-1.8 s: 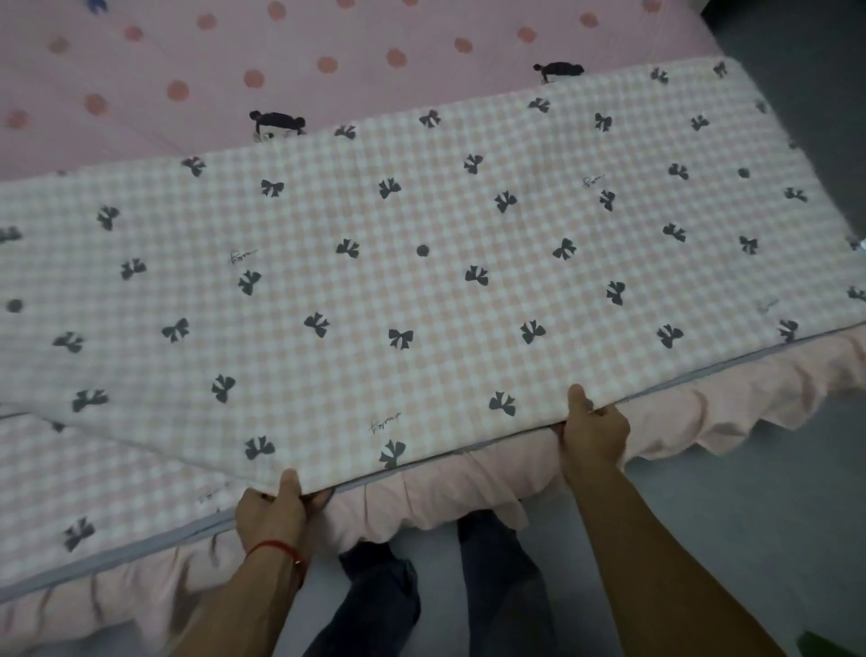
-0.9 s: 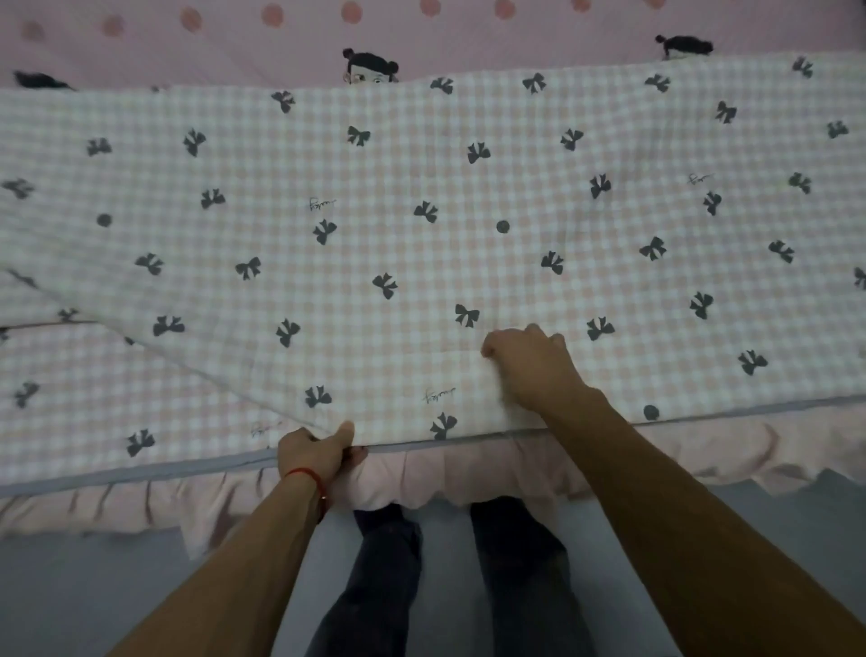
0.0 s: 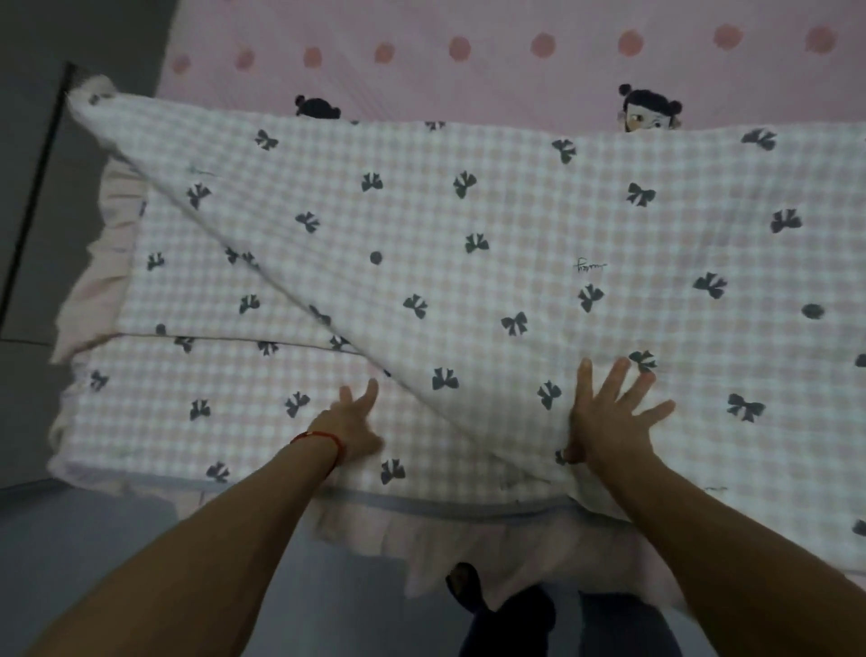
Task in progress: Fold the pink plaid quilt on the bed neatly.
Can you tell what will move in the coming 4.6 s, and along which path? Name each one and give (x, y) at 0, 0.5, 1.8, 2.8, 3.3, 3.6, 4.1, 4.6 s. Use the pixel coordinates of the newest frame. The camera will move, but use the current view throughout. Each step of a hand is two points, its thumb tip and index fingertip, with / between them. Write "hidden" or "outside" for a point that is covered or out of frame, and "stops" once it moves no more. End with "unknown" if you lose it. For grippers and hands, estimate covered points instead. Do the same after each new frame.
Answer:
pink plaid quilt with bows and ruffles: (528, 318) (507, 321) (272, 328) (348, 341) (354, 327) (350, 332) (287, 325) (240, 303)
left hand: (375, 445)/(373, 377) (401, 424)/(375, 372) (49, 401)/(50, 397) (86, 430)/(90, 418) (172, 329)/(217, 287) (188, 338)/(224, 284) (170, 336)/(217, 288) (139, 178)/(148, 171)
right hand: (549, 414)/(597, 361) (557, 457)/(600, 363) (194, 440)/(193, 442) (183, 454)/(213, 479) (182, 430)/(220, 491) (193, 424)/(225, 493) (165, 431)/(178, 479) (86, 434)/(92, 453)

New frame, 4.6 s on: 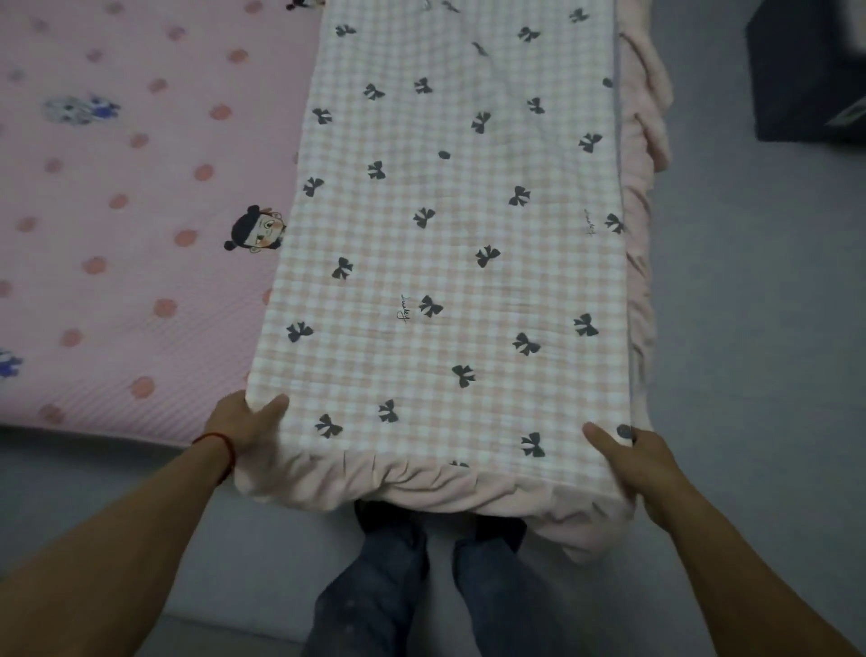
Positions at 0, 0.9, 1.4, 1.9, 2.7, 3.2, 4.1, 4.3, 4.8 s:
pink plaid quilt with bows and ruffles: (453, 203) (395, 70) outside (443, 112) (446, 126) (430, 118) (430, 89) (428, 53) (400, 44)
left hand: (286, 396)/(273, 406) (162, 523)/(156, 521) (122, 334)/(145, 348) (278, 230)/(263, 225) (354, 241)/(360, 212) (333, 286)/(339, 244) (257, 355)/(305, 296) (252, 367)/(290, 314) (180, 373)/(232, 347)
right hand: (587, 424)/(607, 430) (617, 574)/(646, 575) (653, 372)/(662, 369) (583, 232)/(592, 235) (508, 247)/(520, 215) (511, 266)/(524, 224) (578, 368)/(526, 308) (564, 377)/(515, 332) (558, 430)/(506, 373)

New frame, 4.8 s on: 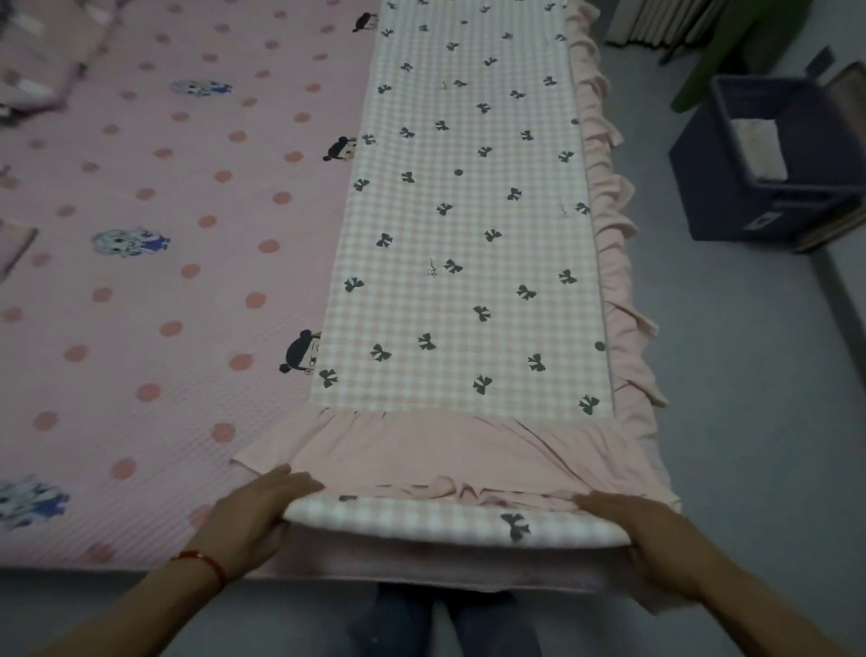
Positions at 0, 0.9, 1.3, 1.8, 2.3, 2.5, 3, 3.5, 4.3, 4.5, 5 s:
pink plaid quilt with bows and ruffles: (467, 237) (470, 226) (477, 227) (498, 225) (462, 226) (453, 227) (453, 236) (476, 240) (527, 138) (534, 102) (512, 106)
left hand: (279, 515)/(322, 484) (344, 280)/(333, 278) (345, 281)/(333, 281) (391, 287)/(363, 273) (430, 305)/(401, 292) (430, 308)/(399, 294) (428, 303)/(397, 292) (447, 360)/(416, 376) (490, 201)/(449, 225) (487, 133)/(459, 152) (518, 180)/(491, 174)
right hand: (620, 542)/(571, 494) (552, 295)/(565, 273) (553, 305)/(568, 283) (552, 303)/(561, 281) (488, 304)/(468, 281) (485, 305)/(467, 283) (488, 311)/(466, 285) (488, 309)/(467, 282) (523, 232)/(518, 249) (524, 164)/(530, 191) (540, 165)/(527, 166)

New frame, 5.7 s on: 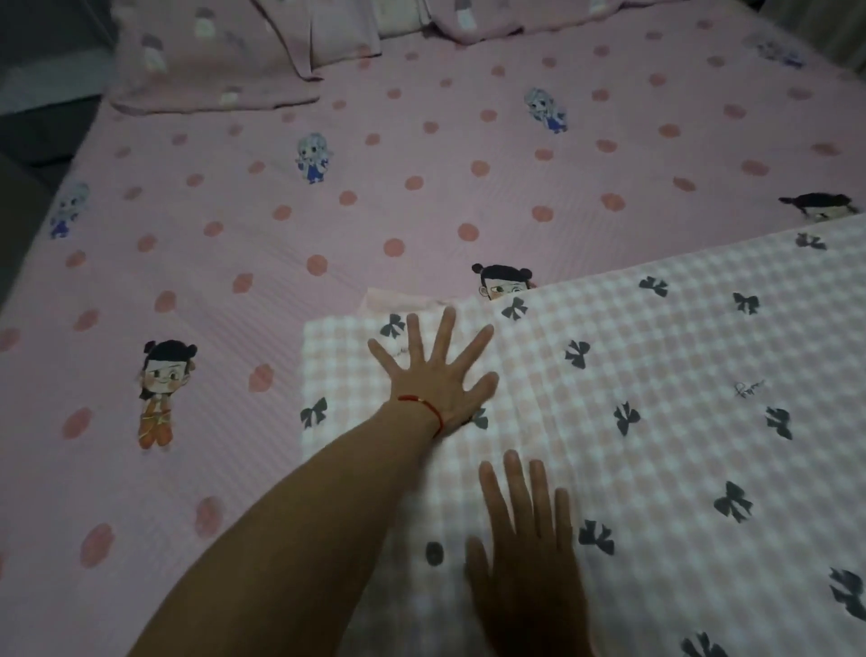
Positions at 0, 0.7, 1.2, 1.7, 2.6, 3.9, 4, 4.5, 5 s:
pink plaid quilt with bows and ruffles: (622, 447) (594, 476) (603, 525) (675, 561) outside (822, 389) (828, 393) (843, 440) outside
left hand: (497, 369)/(487, 322) (496, 365)/(482, 318) (462, 554)/(446, 495) outside outside (705, 430)/(664, 386) (705, 433)/(666, 384) (714, 433)/(683, 377) (703, 480)/(641, 511)
right hand: (467, 541)/(488, 468) (476, 527)/(496, 461) (473, 538)/(491, 465) outside outside (705, 382)/(703, 328) (761, 474)/(745, 409) (758, 504)/(741, 433) (832, 517)/(800, 443)

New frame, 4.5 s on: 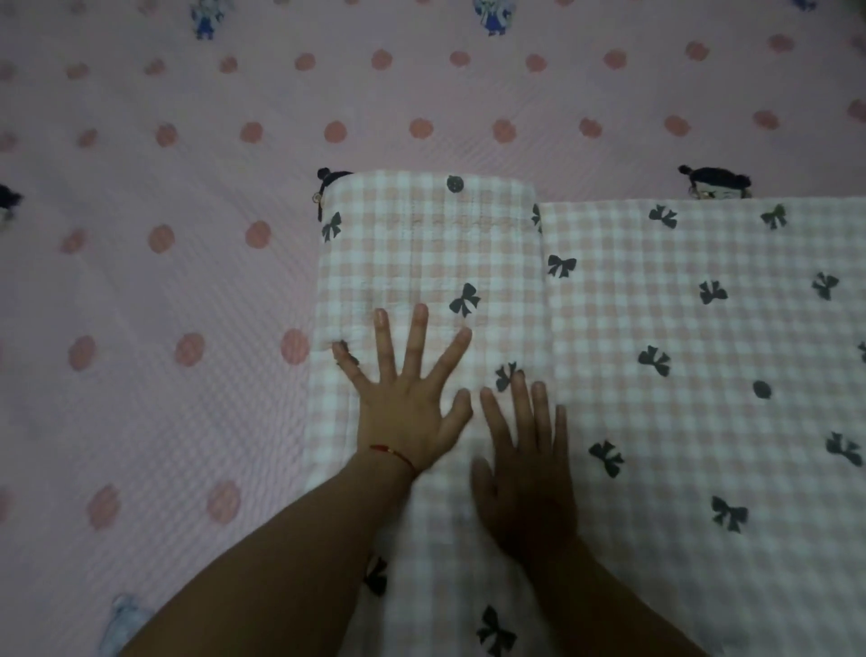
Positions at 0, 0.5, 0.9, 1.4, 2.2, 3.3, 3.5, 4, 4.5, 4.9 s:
pink plaid quilt with bows and ruffles: (568, 420) (602, 459) (839, 505) outside (829, 394) outside outside outside (759, 454) (722, 412)
left hand: (463, 387)/(456, 329) (375, 420)/(338, 436) (692, 413)/(563, 331) outside/(832, 370) (760, 430)/(750, 372) outside outside outside (753, 351)/(634, 305) (714, 386)/(670, 327)
right hand: (478, 458)/(492, 393) (507, 480)/(512, 412) (704, 539)/(664, 529) outside (774, 473)/(793, 407) outside outside outside outside (784, 319)/(808, 261)

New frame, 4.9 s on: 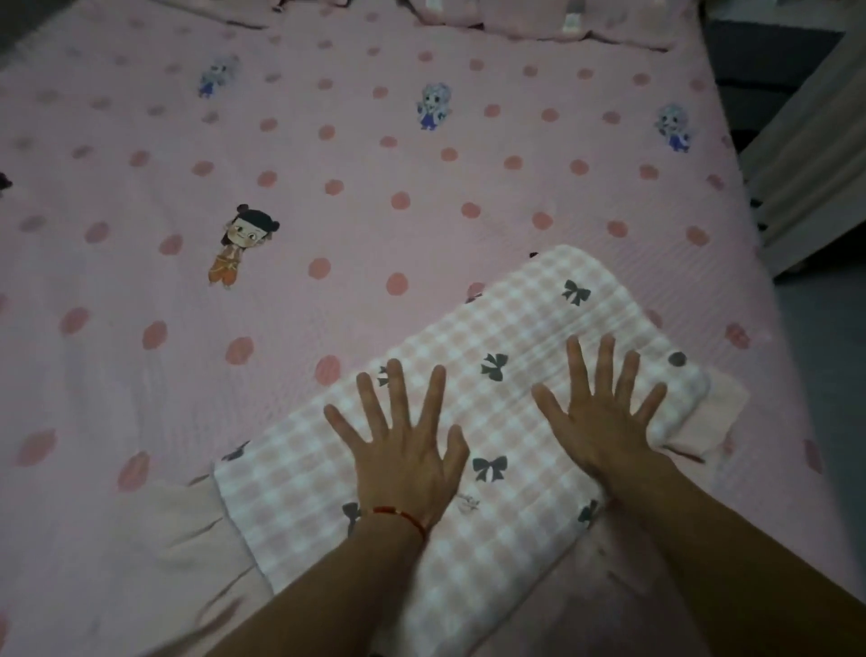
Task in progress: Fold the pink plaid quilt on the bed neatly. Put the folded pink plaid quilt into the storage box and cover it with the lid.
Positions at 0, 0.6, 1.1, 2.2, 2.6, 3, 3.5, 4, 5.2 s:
pink plaid quilt with bows and ruffles: (467, 454) (470, 433) (488, 442) (303, 631) (298, 598) (319, 540) (315, 557) (308, 567) outside
left hand: (454, 426)/(430, 370) (447, 425)/(422, 376) (448, 419)/(427, 369) (110, 488)/(116, 424) (236, 450)/(232, 402) (268, 428)/(280, 420) (263, 434)/(255, 436) (258, 452)/(255, 442) outside
right hand: (540, 385)/(577, 342) (572, 310)/(610, 282) (598, 304)/(607, 321) outside (349, 500)/(424, 464) (408, 527)/(456, 497) (402, 528)/(455, 486) (314, 601)/(393, 567) outside

